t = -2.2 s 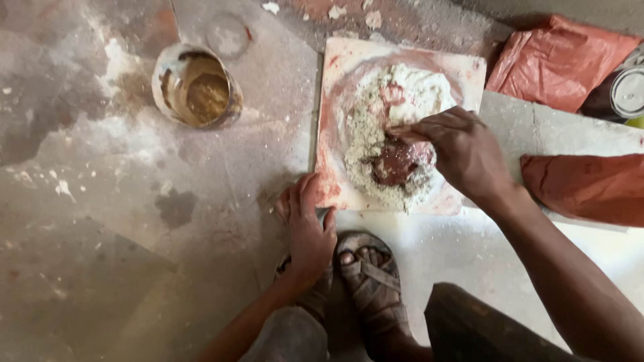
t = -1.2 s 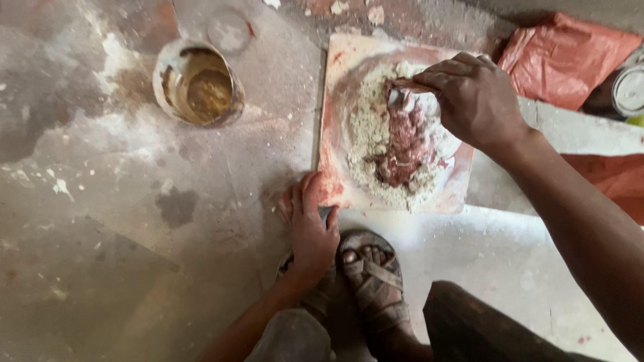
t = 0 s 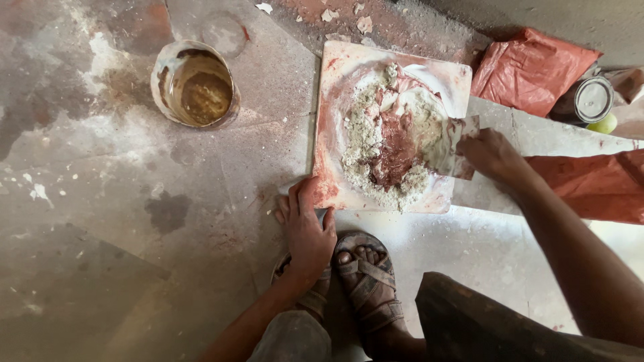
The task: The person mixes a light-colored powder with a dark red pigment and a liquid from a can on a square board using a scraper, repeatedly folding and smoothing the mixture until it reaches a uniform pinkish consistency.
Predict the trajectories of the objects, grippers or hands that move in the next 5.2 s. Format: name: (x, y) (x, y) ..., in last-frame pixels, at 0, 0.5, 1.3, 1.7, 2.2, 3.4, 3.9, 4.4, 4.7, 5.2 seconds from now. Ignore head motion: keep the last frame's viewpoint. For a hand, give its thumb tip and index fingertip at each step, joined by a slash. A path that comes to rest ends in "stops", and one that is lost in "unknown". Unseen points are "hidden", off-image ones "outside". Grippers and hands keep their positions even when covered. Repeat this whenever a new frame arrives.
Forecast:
flat metal scraper: (455, 147) (435, 118) (409, 138) (411, 132) (432, 78) (418, 187) (438, 152) (395, 161) (387, 144) (387, 111)
right hand: (470, 149)/(470, 159) (444, 123)/(442, 139) (438, 138)/(418, 132) (442, 137)/(427, 125) (458, 73)/(459, 63) (412, 188)/(418, 190) (438, 162)/(428, 158) (426, 146)/(387, 152) (412, 133)/(380, 132) (413, 106)/(388, 103)

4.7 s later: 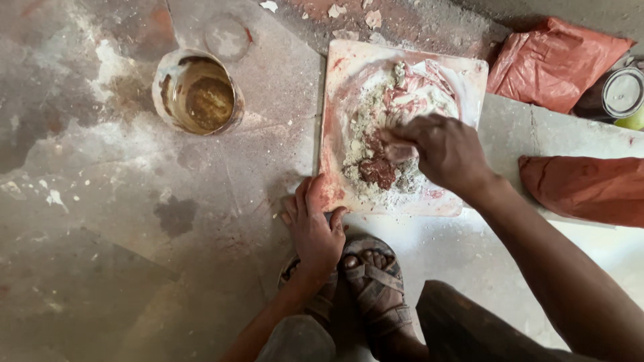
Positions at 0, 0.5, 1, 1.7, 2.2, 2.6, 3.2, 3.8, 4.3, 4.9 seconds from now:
flat metal scraper: (399, 144) (399, 110) (401, 97) (381, 85) (374, 121) (364, 104) (349, 130) (360, 98) (338, 165) (359, 186)
left hand: (343, 210)/(320, 175) (344, 209)/(321, 174) (343, 208)/(322, 174) (343, 212)/(322, 177) (343, 213)/(322, 181) (342, 211)/(320, 178) (320, 207)/(302, 178) (319, 208)/(303, 177) (316, 209)/(301, 177) (335, 216)/(332, 197)
right hand: (424, 132)/(391, 131) (426, 105)/(400, 101) (424, 92)/(398, 93) (398, 77)/(373, 81) (390, 124)/(362, 138) (383, 104)/(354, 113) (362, 125)/(344, 140) (375, 93)/(349, 100) (365, 167)/(356, 173) (384, 187)/(351, 200)

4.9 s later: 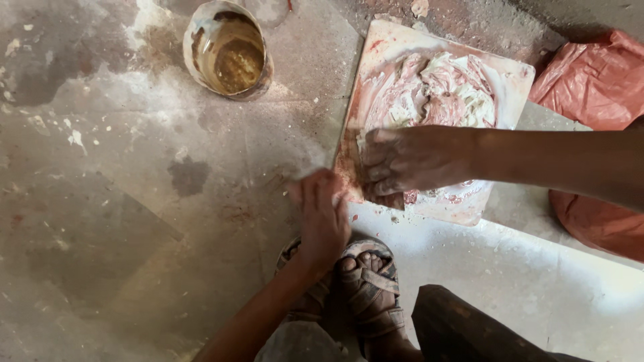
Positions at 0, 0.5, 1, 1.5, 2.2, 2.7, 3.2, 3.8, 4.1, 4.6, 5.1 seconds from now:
flat metal scraper: (377, 173) (377, 156) (379, 149) (379, 145) (380, 142) (372, 147) (368, 165) (366, 168) (368, 176) (396, 173) (459, 133)
left hand: (348, 200)/(348, 180) (376, 276)/(412, 239) (386, 249)/(405, 213) (378, 241)/(410, 213) (389, 232)/(430, 202) (356, 208)/(375, 180) (336, 182)/(333, 152) (336, 184)/(333, 153) (335, 186)/(335, 151) (329, 181)/(337, 142) (336, 181)/(337, 145)
right hand: (404, 178)/(367, 187) (411, 164)/(381, 161) (407, 166)/(378, 160) (409, 160)/(406, 146) (412, 164)/(399, 149) (398, 166)/(377, 156) (397, 174)/(387, 173) (390, 188)/(363, 179) (395, 194)/(388, 189) (435, 166)/(433, 164) (469, 138)/(439, 134)

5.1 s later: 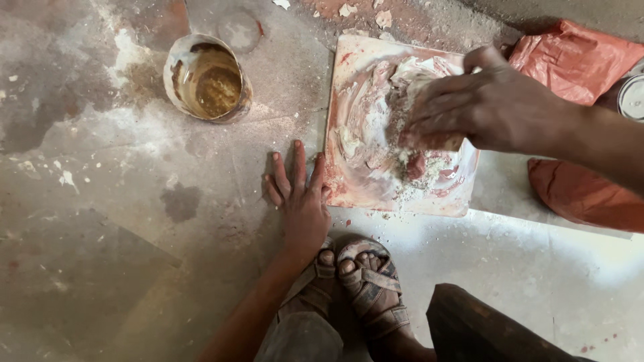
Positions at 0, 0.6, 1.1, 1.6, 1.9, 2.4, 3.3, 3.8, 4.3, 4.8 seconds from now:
square mixing board: (411, 127) (411, 127) (411, 127) (405, 131) (415, 140) (418, 157) stops
flat metal scraper: (433, 131) (433, 101) (445, 99) (518, 118) (511, 138) (435, 240) (433, 263) (497, 241) (526, 93) (473, 93)
left hand: (326, 191)/(322, 156) (325, 194)/(321, 161) (326, 194)/(321, 163) (336, 197)/(312, 167) (350, 184)/(348, 194) (355, 191)/(354, 186) (353, 197)/(352, 189) (353, 197)/(351, 190) (358, 197)/(354, 189) (357, 199)/(356, 192)
right hand: (443, 134)/(415, 134) (451, 110)/(428, 106) (465, 120)/(442, 111) (533, 123)/(537, 98) (530, 149)/(529, 130) (422, 237)/(434, 230) (440, 287)/(427, 256) (498, 246)/(495, 235) (535, 112)/(534, 97) (480, 94)/(468, 89)

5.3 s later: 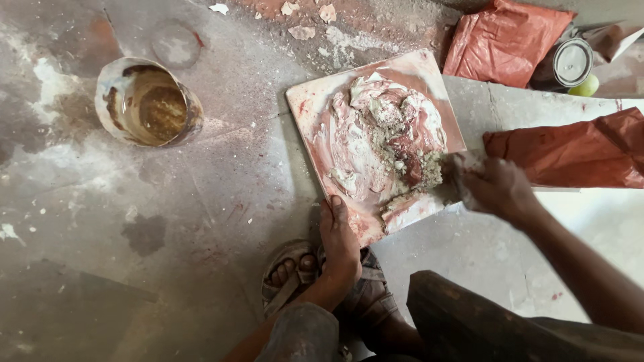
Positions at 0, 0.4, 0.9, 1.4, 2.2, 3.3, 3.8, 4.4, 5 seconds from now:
square mixing board: (378, 147) (386, 147) (383, 148) (375, 139) (379, 131) (374, 135) (376, 137) stops
flat metal scraper: (458, 176) (430, 195) (437, 175) (418, 149) (396, 145) (395, 106) (386, 126) (392, 100) (390, 79)
left hand: (336, 201)/(329, 200) (347, 201)/(347, 198) (345, 201)/(341, 205) (329, 189)/(326, 190) (327, 187)/(323, 190) (321, 189)/(318, 188) (319, 189)/(321, 191) (318, 191)/(320, 187) (321, 192)/(319, 179)
right hand: (468, 174)/(473, 186) (437, 184)/(429, 188) (461, 173)/(451, 165) (452, 157)/(428, 149) (400, 137)/(389, 129) (408, 110)/(395, 100) (417, 123)/(397, 117) (420, 92)/(409, 88) (400, 68)/(388, 66)

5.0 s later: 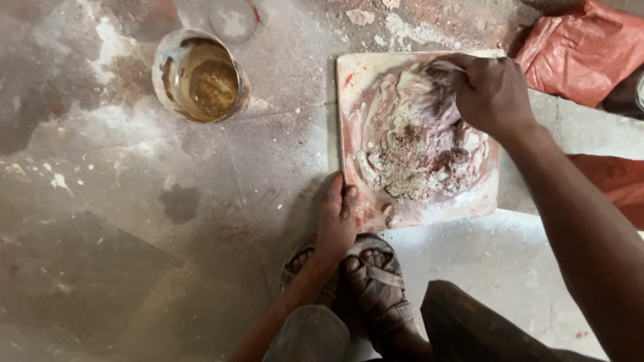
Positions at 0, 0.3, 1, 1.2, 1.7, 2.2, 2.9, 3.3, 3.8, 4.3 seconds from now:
square mixing board: (421, 140) (413, 142) (417, 141) (415, 144) (412, 136) (411, 140) (417, 128) (422, 126) stops
flat metal scraper: (445, 78) (423, 135) (376, 97) (369, 141) (353, 159) (394, 198) (413, 179) (408, 176) (411, 174) (413, 174)
left hand: (352, 186)/(351, 172) (347, 185)/(345, 175) (346, 187)/(349, 170) (344, 186)/(350, 174) (304, 181)/(343, 166) (345, 183)/(348, 165) (330, 180)/(339, 183) (341, 218)/(341, 201) (317, 202)/(374, 177) (295, 212)/(360, 205)
right hand: (458, 68)/(444, 64) (429, 129)/(418, 128) (377, 85)/(364, 97) (368, 144)/(364, 155) (368, 145)/(341, 162) (416, 201)/(415, 199) (452, 184)/(405, 185) (449, 188)/(414, 181) (442, 191)/(400, 183) (446, 186)/(403, 180)

